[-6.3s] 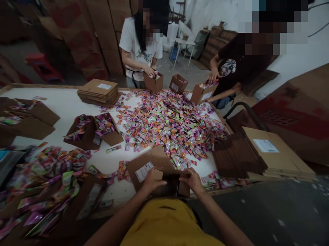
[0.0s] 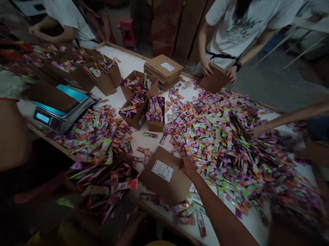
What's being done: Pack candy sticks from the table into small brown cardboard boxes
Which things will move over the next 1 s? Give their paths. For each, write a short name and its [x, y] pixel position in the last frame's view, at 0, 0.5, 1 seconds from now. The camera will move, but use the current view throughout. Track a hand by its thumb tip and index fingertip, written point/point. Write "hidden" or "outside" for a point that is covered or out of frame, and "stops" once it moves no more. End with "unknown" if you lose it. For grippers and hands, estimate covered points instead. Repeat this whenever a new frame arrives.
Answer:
brown cardboard box with white label: [166, 176] [215, 206] [228, 212]
left hand: [153, 210]/[151, 215] [199, 200]/[195, 196] [212, 210]/[199, 183]
right hand: [182, 171]/[183, 160] [253, 202]/[253, 194] [269, 226]/[273, 197]

